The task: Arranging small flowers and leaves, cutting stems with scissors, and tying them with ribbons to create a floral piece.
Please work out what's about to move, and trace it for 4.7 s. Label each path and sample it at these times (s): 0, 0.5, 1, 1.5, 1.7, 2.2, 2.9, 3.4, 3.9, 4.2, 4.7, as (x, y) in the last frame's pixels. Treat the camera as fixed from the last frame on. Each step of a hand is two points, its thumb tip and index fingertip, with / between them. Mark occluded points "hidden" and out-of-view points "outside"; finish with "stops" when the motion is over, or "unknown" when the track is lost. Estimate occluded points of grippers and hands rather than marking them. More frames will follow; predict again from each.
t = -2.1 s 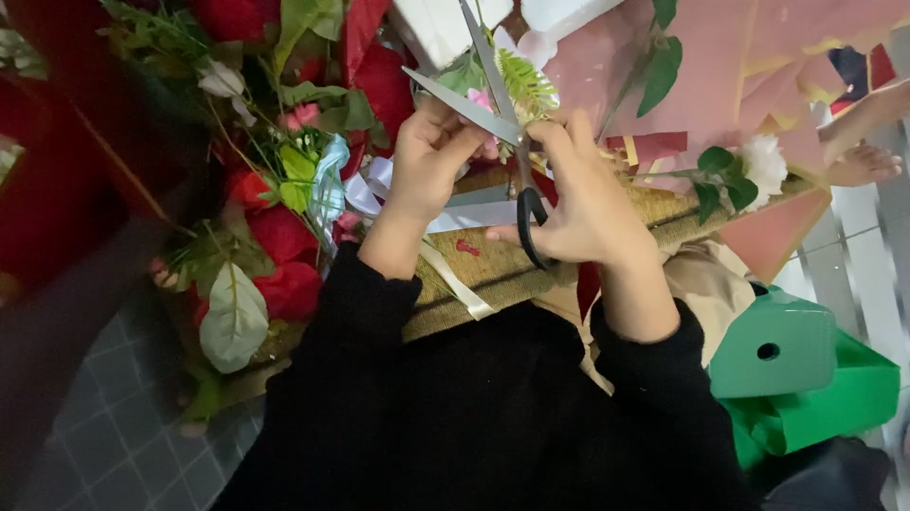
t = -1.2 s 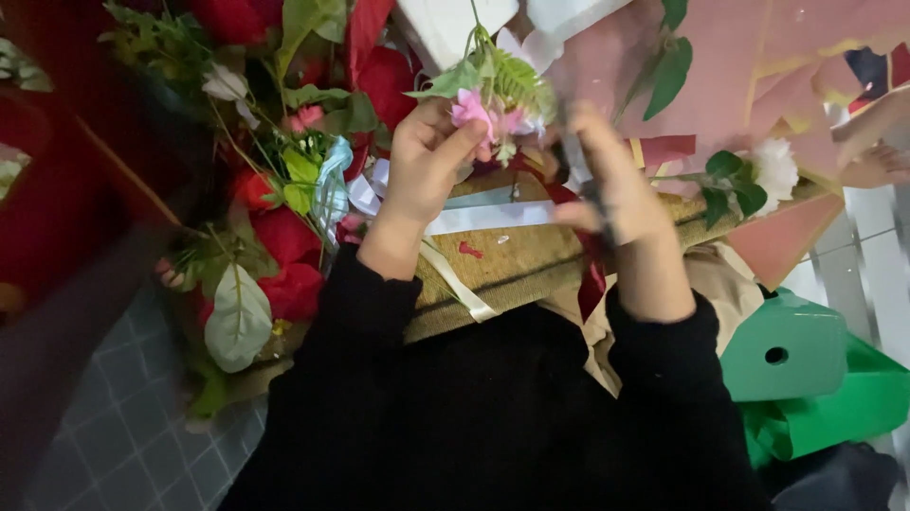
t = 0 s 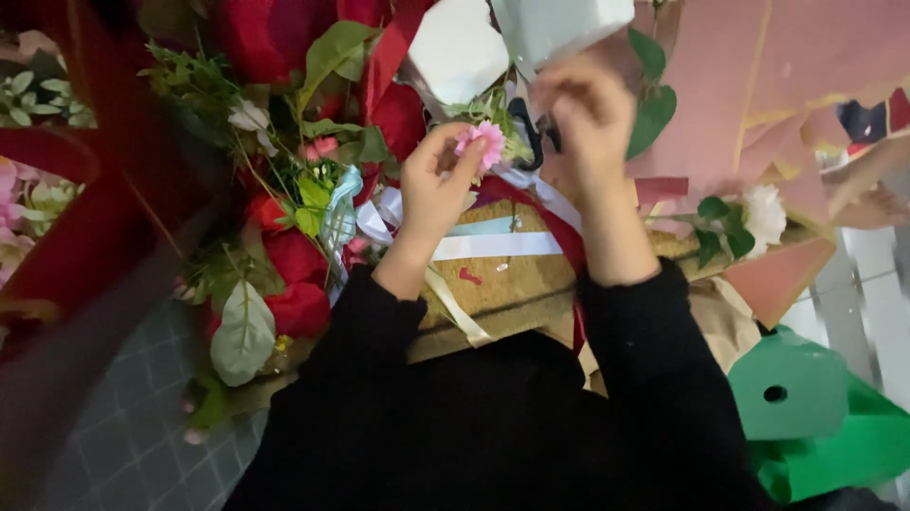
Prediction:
pink daisy sprig with leaves: (488, 135) (492, 138) (487, 135) (481, 121) (489, 110) (488, 123) (472, 119) (473, 117) (483, 119) (482, 125) (482, 127)
left hand: (481, 145)/(480, 137) (470, 142)/(482, 132) (478, 152)/(488, 137) (481, 147)/(492, 132) (484, 139)/(496, 132) (481, 143)/(482, 131) (457, 119)/(463, 109) (471, 131)/(453, 105) (475, 135)/(460, 115) (474, 135)/(463, 108) (484, 136)/(472, 145)
right hand: (555, 94)/(544, 83) (484, 132)/(484, 130) (507, 139)/(497, 143) (498, 139)/(497, 138) (497, 135)/(497, 127) (489, 126)/(484, 101) (473, 114)/(470, 78) (483, 113)/(476, 90) (476, 118)/(477, 113) (479, 118)/(474, 117) (482, 124)/(480, 115)

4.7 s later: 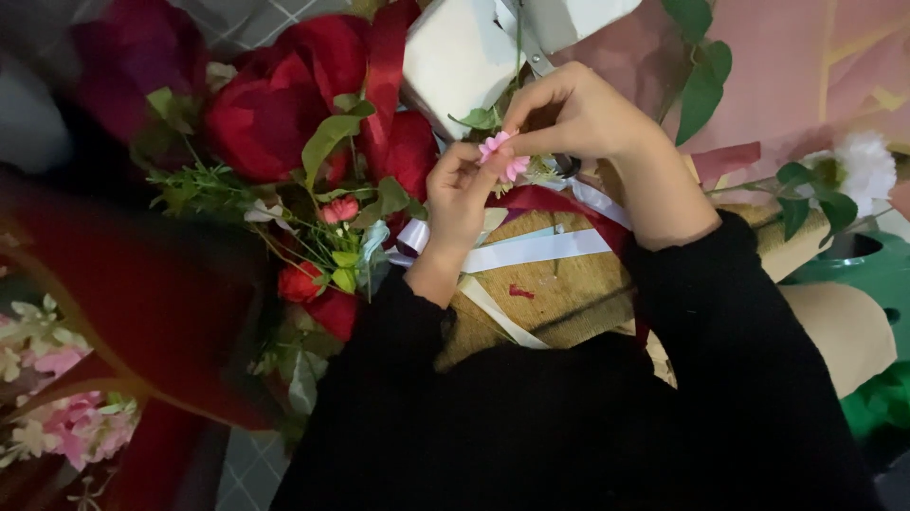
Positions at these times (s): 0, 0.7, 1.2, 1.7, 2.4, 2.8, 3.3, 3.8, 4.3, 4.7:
left hand: (505, 158)/(495, 168) (500, 157)/(497, 153) (504, 160)/(504, 161) (502, 158)/(500, 155) (494, 157)/(495, 144) (497, 157)/(497, 155) (495, 156)/(493, 148) (484, 155)/(485, 146) (490, 160)/(491, 150) (498, 162)/(495, 152)
right hand: (502, 154)/(497, 145) (505, 134)/(498, 138) (497, 124)/(521, 146) (499, 156)/(502, 153) (497, 149)/(508, 150) (501, 146)/(499, 152) (501, 150)/(508, 133) (514, 145)/(514, 128) stops

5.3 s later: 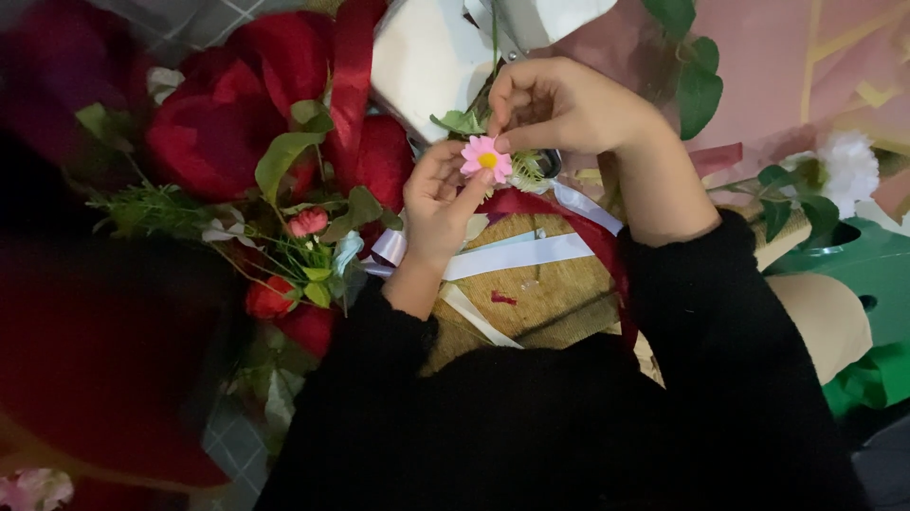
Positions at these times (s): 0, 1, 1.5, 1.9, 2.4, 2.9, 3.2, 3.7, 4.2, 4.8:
pink daisy sprig with leaves: (489, 158) (484, 146) (484, 149) (474, 182) (466, 176) (470, 182) (471, 183) (473, 189) (482, 189) (418, 193)
left hand: (490, 175)/(471, 148) (481, 152)/(470, 141) (466, 171)/(460, 149) (476, 184)/(475, 169) (464, 189)/(473, 201) (467, 195)/(470, 200) (466, 200)/(474, 210) (480, 191)/(488, 205) (495, 206)/(482, 221) (383, 213)/(395, 206)
right hand: (498, 148)/(499, 129) (478, 161)/(472, 141) (485, 133)/(485, 123) (470, 184)/(476, 176) (468, 162)/(469, 144) (462, 188)/(461, 148) (467, 168)/(465, 142) (466, 204)/(452, 155) (471, 172)/(486, 151) (487, 124)/(470, 118)

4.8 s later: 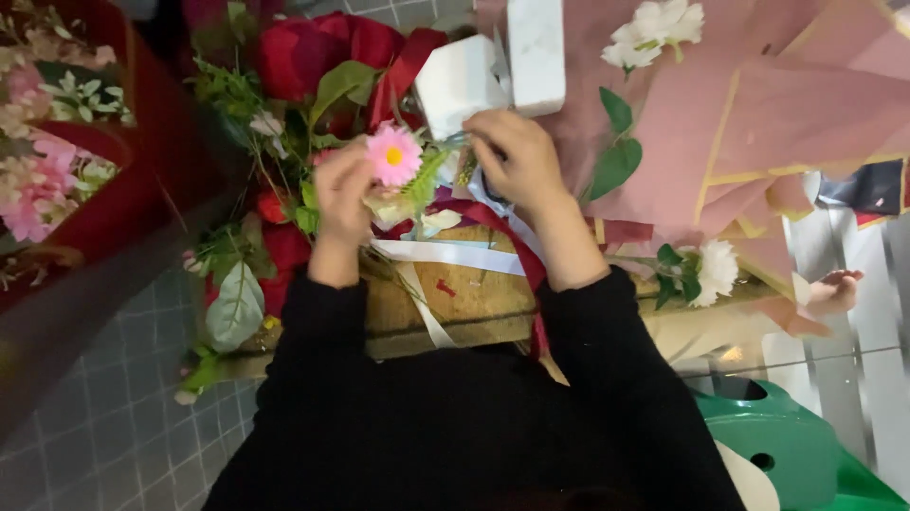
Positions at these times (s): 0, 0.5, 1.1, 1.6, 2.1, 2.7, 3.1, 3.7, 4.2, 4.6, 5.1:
pink daisy sprig with leaves: (405, 163) (459, 93) (510, 65) (509, 46) (491, 38) (474, 55) (506, 54) (541, 36) (483, 70) (543, 52) (839, 23)
left hand: (373, 164)/(384, 167) (365, 123)/(374, 112) (496, 106)/(486, 88) (497, 101)/(489, 92) (490, 92)/(493, 89) (496, 112)/(484, 112) (506, 128)/(497, 124) (522, 140)/(506, 141) (444, 106)/(445, 110) (434, 111)/(422, 113) (606, 168)/(601, 133)
right hand: (473, 138)/(462, 127) (490, 134)/(477, 127) (499, 130)/(503, 162) (495, 129)/(489, 157) (485, 130)/(477, 158) (483, 128)/(471, 154) (494, 122)/(481, 141) (521, 102)/(506, 82) (500, 127)/(481, 143) (518, 129)/(493, 130) (735, 121)/(742, 100)

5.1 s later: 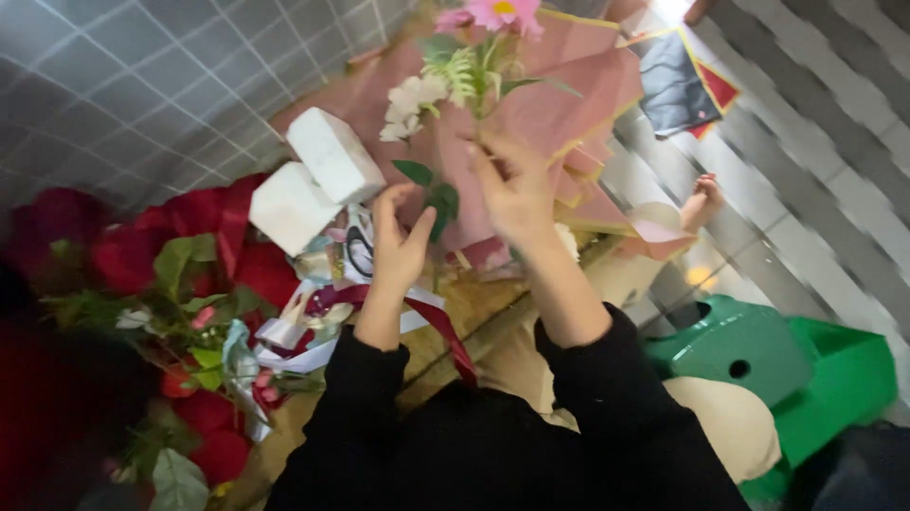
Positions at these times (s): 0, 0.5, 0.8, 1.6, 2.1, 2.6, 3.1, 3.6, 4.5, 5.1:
pink daisy sprig with leaves: (486, 60) (473, 108) (473, 150) stops
white rose with dark leaves: (563, 244) (563, 244) (563, 244) (585, 136) (529, 103) (533, 156) (534, 183) (525, 165) (529, 110) (532, 125)
left hand: (430, 210)/(409, 188) (434, 189)/(426, 176) (431, 192)/(424, 189) (515, 222)/(520, 174) (491, 201)/(509, 184) (518, 205)/(523, 220) (516, 232)/(523, 221) (509, 218)/(513, 222) (427, 262)/(424, 240) (239, 384)/(230, 376)
right hand: (472, 145)/(464, 131) (463, 187)/(470, 163) (528, 175)/(528, 145) (612, 134)/(581, 126) (645, 54)/(615, 14) (587, 197)/(589, 43) (506, 195)/(520, 121) (504, 145)/(504, 115) (519, 129)/(528, 74) (285, 344)/(258, 332)

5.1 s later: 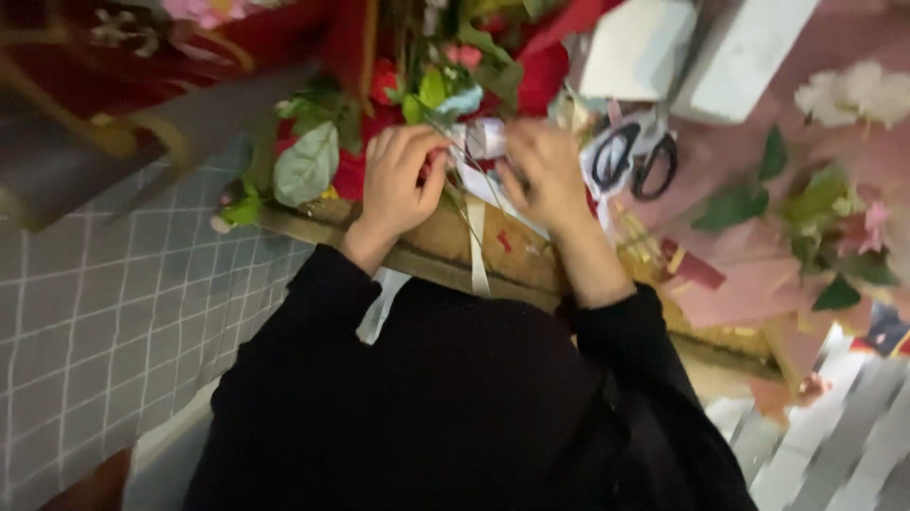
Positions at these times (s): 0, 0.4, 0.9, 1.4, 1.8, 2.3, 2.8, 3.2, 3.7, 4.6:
white bud sprig with feathery greenery: (434, 14) (434, 14) (434, 14) (442, 7) outside (443, 10) outside outside (565, 21) (619, 85)
left hand: (445, 155)/(447, 143) (459, 169)/(463, 159) (402, 190)/(406, 178) (434, 167)/(411, 131) (420, 136)/(424, 137) (439, 154)/(425, 119) (469, 48)/(464, 53) (462, 37)/(456, 34) (529, 65)/(565, 52) (574, 118)/(585, 127)
right hand: (496, 165)/(500, 136) (491, 174)/(492, 149) (486, 196)/(499, 198) (543, 164)/(531, 144) (515, 181)/(508, 161) (536, 186)/(528, 149) (576, 170)/(552, 153) (576, 162)/(552, 150) (643, 140)/(594, 125) (619, 110)/(615, 110)

